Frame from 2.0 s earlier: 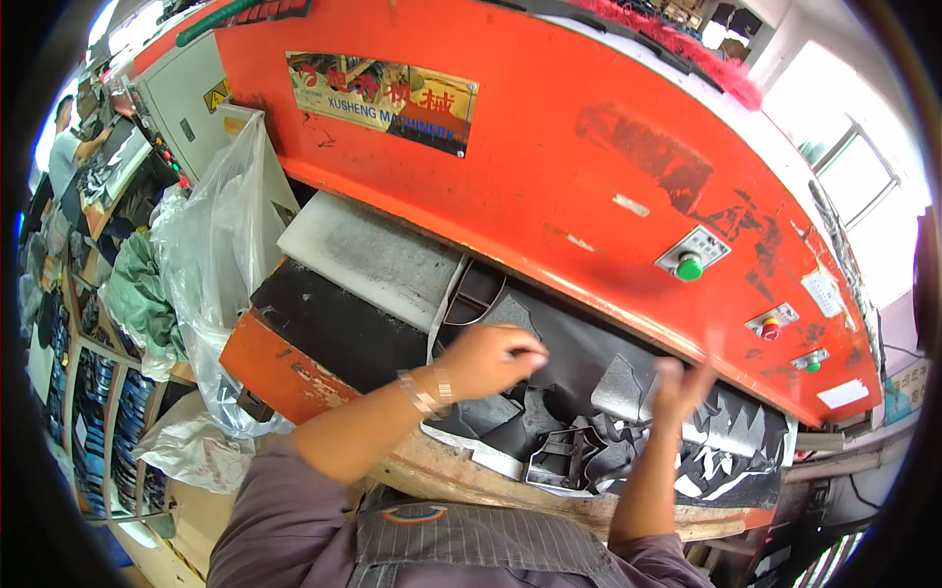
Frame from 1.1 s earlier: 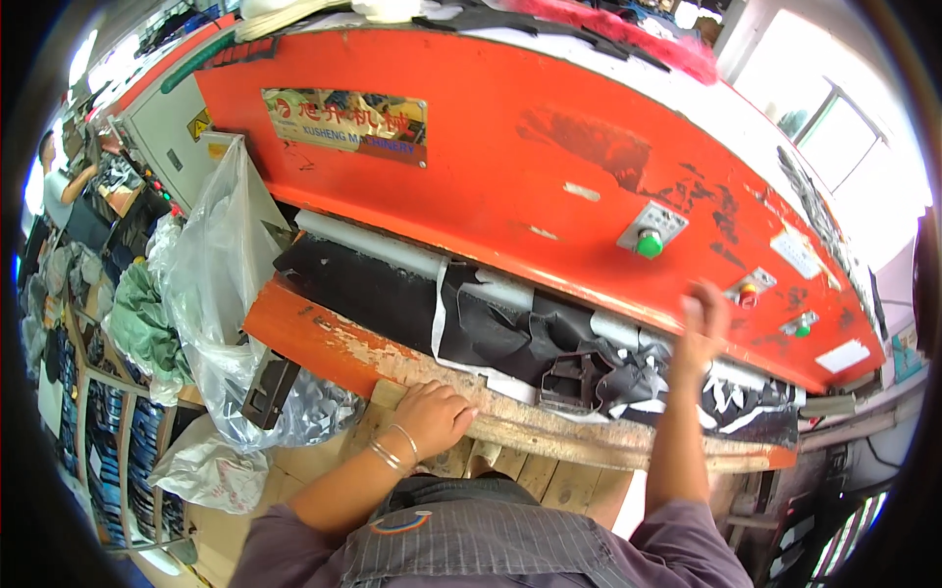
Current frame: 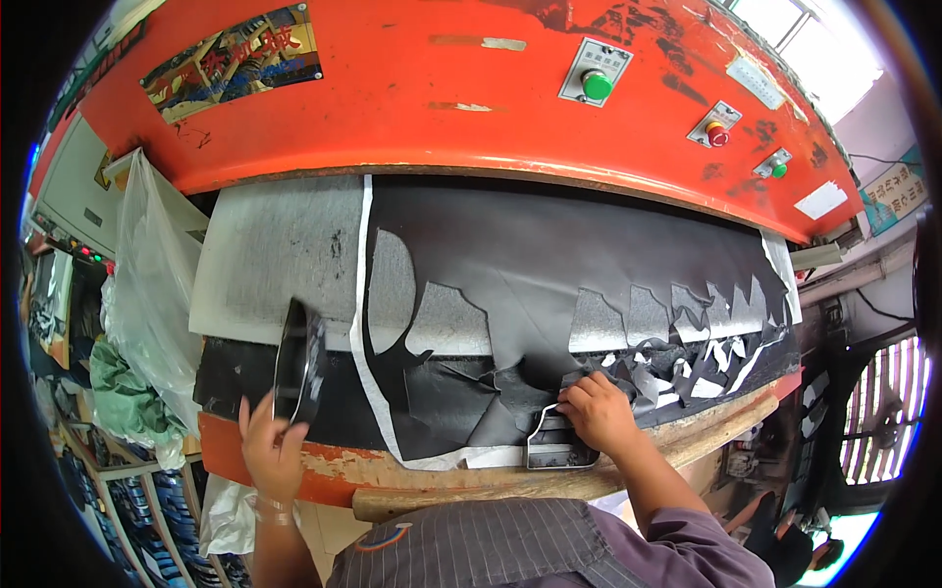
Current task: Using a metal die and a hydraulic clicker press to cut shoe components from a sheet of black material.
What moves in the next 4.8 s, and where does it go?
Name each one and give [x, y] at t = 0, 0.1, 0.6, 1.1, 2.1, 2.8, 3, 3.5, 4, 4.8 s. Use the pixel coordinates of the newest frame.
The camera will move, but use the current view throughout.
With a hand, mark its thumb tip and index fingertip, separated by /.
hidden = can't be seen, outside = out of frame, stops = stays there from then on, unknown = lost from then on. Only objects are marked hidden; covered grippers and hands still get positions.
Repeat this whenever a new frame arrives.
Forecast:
shield-shaped metal cutting die: [564, 437] [561, 438] [556, 440] [563, 420] [461, 256] [448, 262] [450, 258] [453, 266] hidden hidden
long curved metal cutting die: [299, 362] [282, 397] [276, 437] stops
large black material sheet: [545, 294] [545, 294] [546, 301] [562, 292] [520, 318] [520, 318] [520, 318] [569, 319] [635, 410] [523, 439]
white cutting board: [283, 262] [283, 262] [283, 262] [283, 262] [283, 262] [283, 262] [283, 262] [284, 295] [289, 373] [256, 372]
orange sliding table with wooden handle: [545, 482] [545, 482] [545, 482] [545, 482] [545, 482] [545, 482] [545, 482] [535, 484] [598, 509] [540, 510]
left hand: [301, 431]/[287, 437] [294, 463]/[281, 468] [392, 385]/[364, 373] [414, 273]/[408, 270] [424, 311]/[388, 261] [412, 313]/[388, 263] [411, 316]/[394, 265] [412, 320]/[390, 272] [729, 274]/[700, 279] [482, 491]/[469, 493]
right hand: [560, 408]/[566, 400] [561, 411]/[566, 403] [561, 414]/[565, 406] [512, 458]/[547, 436] [506, 294]/[476, 299] [464, 314]/[477, 272] [463, 313]/[478, 279] [479, 324]/[497, 277] [858, 256]/[859, 260] [522, 424]/[537, 362]

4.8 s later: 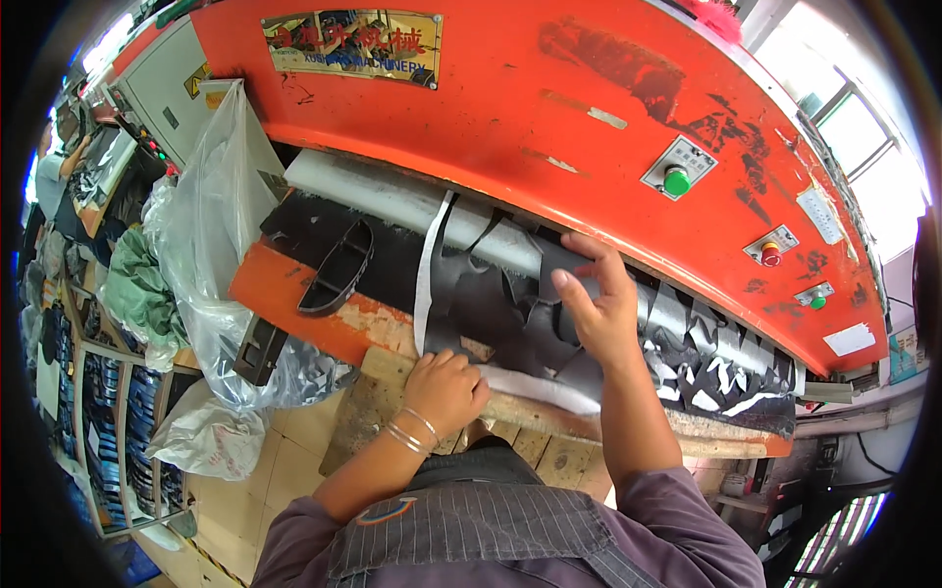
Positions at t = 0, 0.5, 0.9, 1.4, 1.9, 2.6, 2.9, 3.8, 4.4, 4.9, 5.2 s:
shield-shaped metal cutting die: hidden [518, 191] [490, 268] [530, 255] [570, 229] [565, 226] hidden hidden [561, 201] [550, 257] [547, 275]
large black material sheet: [545, 316] [593, 200] [593, 200] [593, 200] [593, 200] [609, 267] [675, 231] stops
white cutting board: [365, 191] [406, 147] [406, 147] [406, 147] [406, 147] [393, 158] [409, 138] stops
orange sliding table with wooden handle: [530, 415] [534, 386] [534, 386] [534, 386] [534, 386] [559, 402] [608, 401] [555, 406] [539, 418] stops
left hand: [484, 383]/[470, 385] [493, 262]/[498, 260] [475, 238]/[499, 245] [453, 278]/[454, 284] [524, 233]/[535, 193] [518, 224]/[532, 187] [611, 209]/[610, 197] [551, 385]/[535, 387] [530, 249]/[530, 242] [531, 252]/[547, 251] [537, 281]/[544, 283]
right hand: [555, 278]/[577, 236] [507, 223]/[520, 191] [473, 306]/[481, 272] [518, 289]/[527, 260] [562, 273]/[590, 222] [580, 261]/[593, 223] [805, 277]/[813, 264] [564, 421]/[573, 394] [541, 233]/[558, 201] [552, 289]/[550, 255] [553, 312]/[549, 274]

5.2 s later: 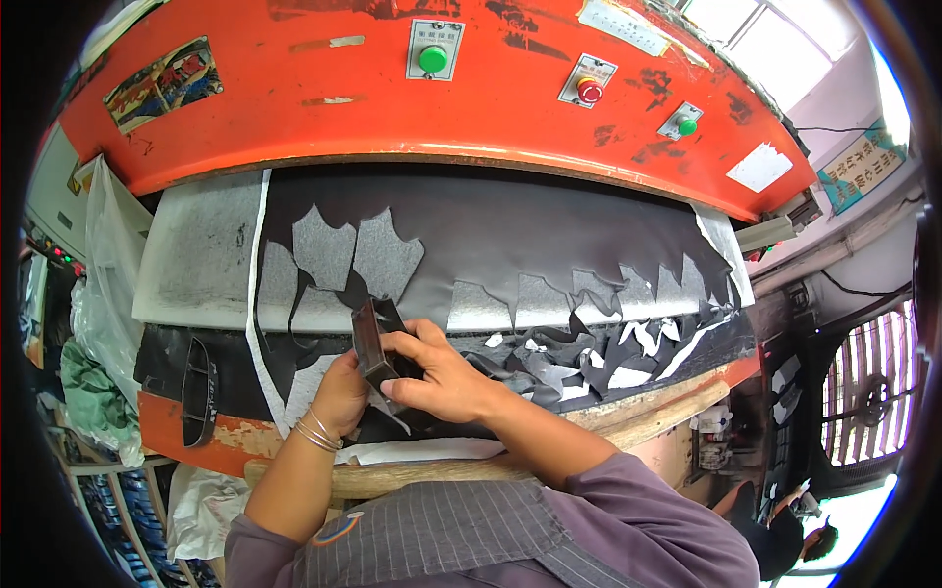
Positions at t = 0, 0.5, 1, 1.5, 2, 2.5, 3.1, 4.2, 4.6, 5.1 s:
shield-shaped metal cutting die: [380, 343] [486, 224] [495, 235] [493, 230] [487, 252] hidden hidden [487, 346] [542, 238] [550, 233]
large black material sheet: [464, 268] [464, 268] [464, 268] [464, 268] [497, 317] [555, 269] stops
white cutting board: [199, 250] [199, 250] [199, 250] [199, 250] [189, 281] [200, 244] stops
orange sliding table with wooden handle: [456, 470] [456, 470] [456, 470] [456, 470] [482, 462] [567, 481] [519, 474] [515, 457] stops
black cut piece with grey backing: [386, 407] [310, 394] stops
black cut piece with grey backing: hidden hidden hidden hidden hidden hidden hidden [495, 401] [431, 374] hidden
left hand: [374, 352]/[390, 346] [397, 318]/[379, 275] [450, 280]/[447, 223] [438, 282]/[444, 225] [440, 281]/[437, 230] [451, 217]/[434, 238] [485, 472]/[476, 475] [447, 331]/[464, 319] [413, 361]/[393, 321] [500, 268]/[494, 216]
right hand: [390, 394]/[378, 344] [479, 274]/[491, 214] [504, 302]/[538, 225] [497, 300]/[534, 226] [493, 300]/[529, 225] [790, 206]/[806, 196] [516, 488]/[514, 465] [491, 384]/[468, 353] [525, 278]/[529, 237] [553, 296]/[588, 221]

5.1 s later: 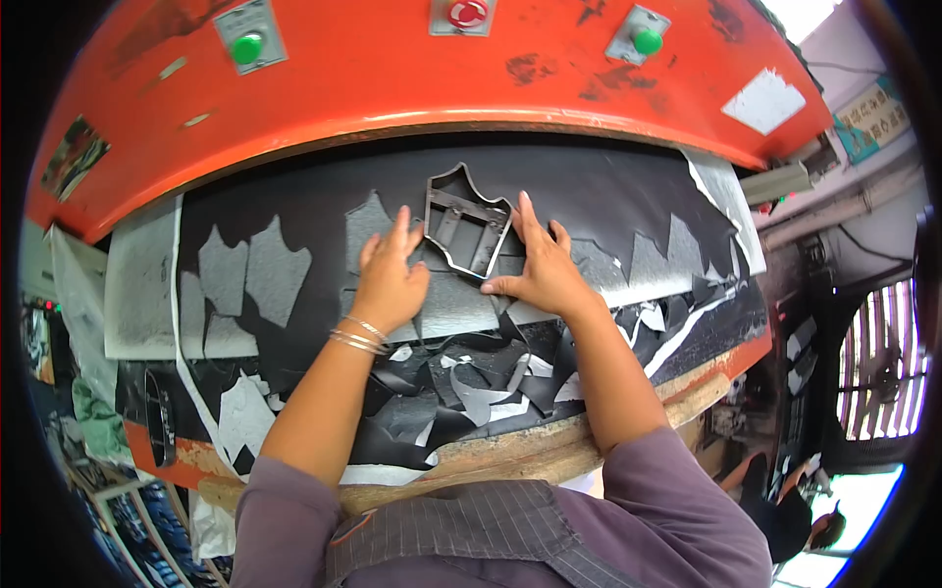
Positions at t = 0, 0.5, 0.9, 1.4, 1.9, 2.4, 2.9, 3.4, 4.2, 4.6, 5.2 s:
shield-shaped metal cutting die: [467, 223] [465, 223] [471, 232] [468, 238] [465, 245] [461, 251] [426, 339] [472, 301] [543, 212] [545, 211] hidden
large black material sheet: [464, 291] [464, 291] [461, 315] [448, 342] [448, 342] [448, 342] [448, 342] [448, 342] [448, 342] [511, 296] [483, 339]
white cutting board: [144, 282] [144, 282] [140, 311] [128, 358] [128, 358] [128, 358] [128, 358] [128, 358] [128, 358] [150, 288] [139, 324]
orange sliding table with wooden handle: [464, 470] [464, 470] [452, 475] [468, 534] [468, 480] [456, 479] [472, 471] [472, 471] [472, 471] [497, 467] [527, 495]
black cut piece with grey backing: hidden hidden hidden hidden hidden hidden [453, 408] [448, 385] stops
left hand: [419, 268]/[403, 208] [418, 281]/[409, 216] [424, 280]/[411, 219] [253, 188]/[248, 224] [429, 516]/[421, 513] [424, 483]/[421, 474] [410, 308]/[426, 288] [413, 377]/[414, 360] [489, 270]/[475, 213] [497, 275]/[477, 218] [206, 205]/[219, 230]
right hand: [486, 295]/[530, 197] [494, 292]/[526, 201] [490, 287]/[527, 197] [736, 94]/[782, 91] [477, 520]/[464, 496] [455, 359]/[458, 297] [433, 389]/[427, 338] [476, 351]/[464, 301] [548, 276]/[584, 192] [549, 280]/[585, 196] [728, 104]/[778, 91]

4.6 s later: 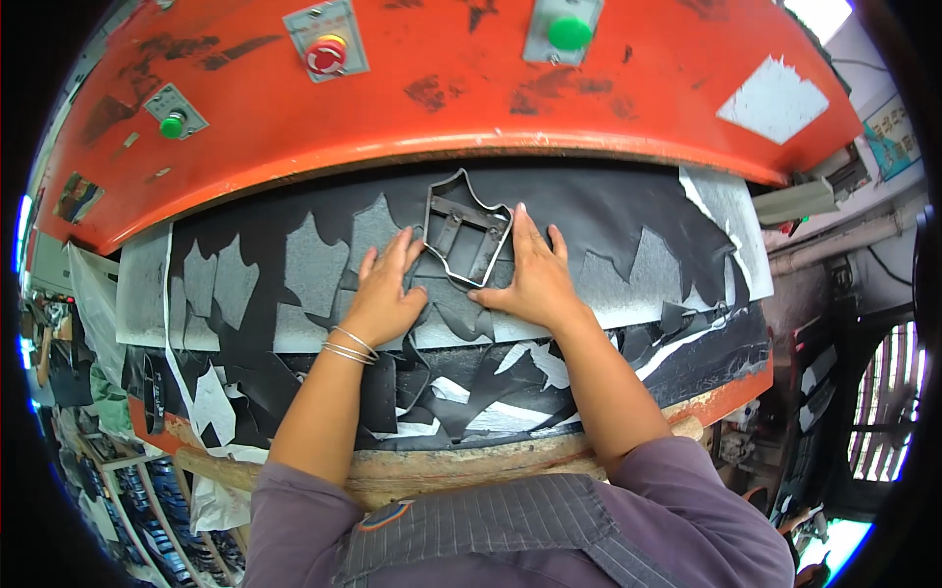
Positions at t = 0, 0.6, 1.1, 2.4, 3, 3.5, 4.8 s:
shield-shaped metal cutting die: [467, 229] hidden hidden [509, 352] [545, 240] [549, 235] hidden
large black material sheet: [449, 309] [421, 348] [421, 348] [421, 348] [421, 348] [500, 280] [456, 278]
white cutting board: [143, 290] [146, 308] [146, 308] [146, 308] [146, 308] [161, 306] [145, 298]
orange sliding table with wooden handle: [434, 467] [401, 509] [424, 495] [491, 480] [491, 480] [496, 470] [504, 488]
black cut piece with grey backing: hidden hidden hidden [523, 405] [474, 410] stops
left hand: [419, 292]/[405, 232] [139, 266]/[156, 276] [456, 504]/[450, 497] [461, 347]/[485, 349] [490, 276]/[471, 224] [499, 273]/[485, 222] [539, 479]/[535, 474]
right hand: [476, 301]/[527, 208] [637, 97]/[743, 67] [473, 512]/[469, 485] [517, 395]/[494, 345] [561, 301]/[566, 213] [573, 304]/[576, 216] [565, 477]/[562, 460]

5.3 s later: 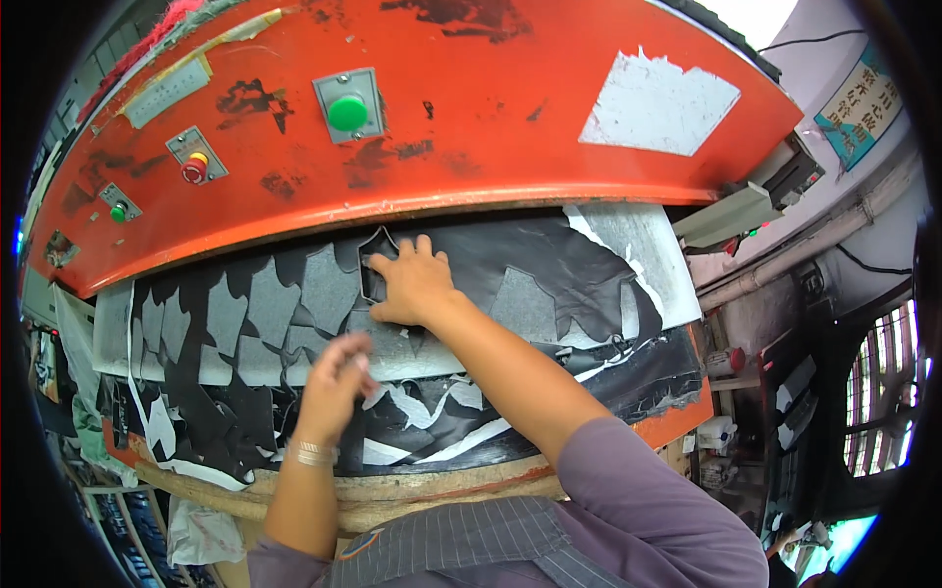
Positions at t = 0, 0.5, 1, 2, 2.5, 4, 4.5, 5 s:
shield-shaped metal cutting die: [383, 265] [397, 343] [458, 248] [465, 265] hidden [448, 269] [489, 386] [535, 245]
black cut piece with grey backing: hidden [421, 400] [403, 388] [398, 422] [398, 422] [398, 422] [398, 422] hidden
black cut piece with grey backing: hidden hidden hidden hidden hidden hidden [511, 436] [466, 417]
left hand: [361, 364]/[364, 344] [386, 333]/[372, 302] [404, 399]/[394, 392] [426, 318]/[411, 270] [123, 318]/[93, 326] [405, 344]/[403, 328] [462, 385]/[476, 377] [478, 335]/[443, 282]
right hand: [377, 315]/[379, 264] [415, 375]/[403, 343] [452, 294]/[452, 246] [495, 323]/[497, 247] [326, 307]/[363, 249] [440, 322]/[442, 278] [499, 425]/[484, 386] [529, 288]/[532, 235]

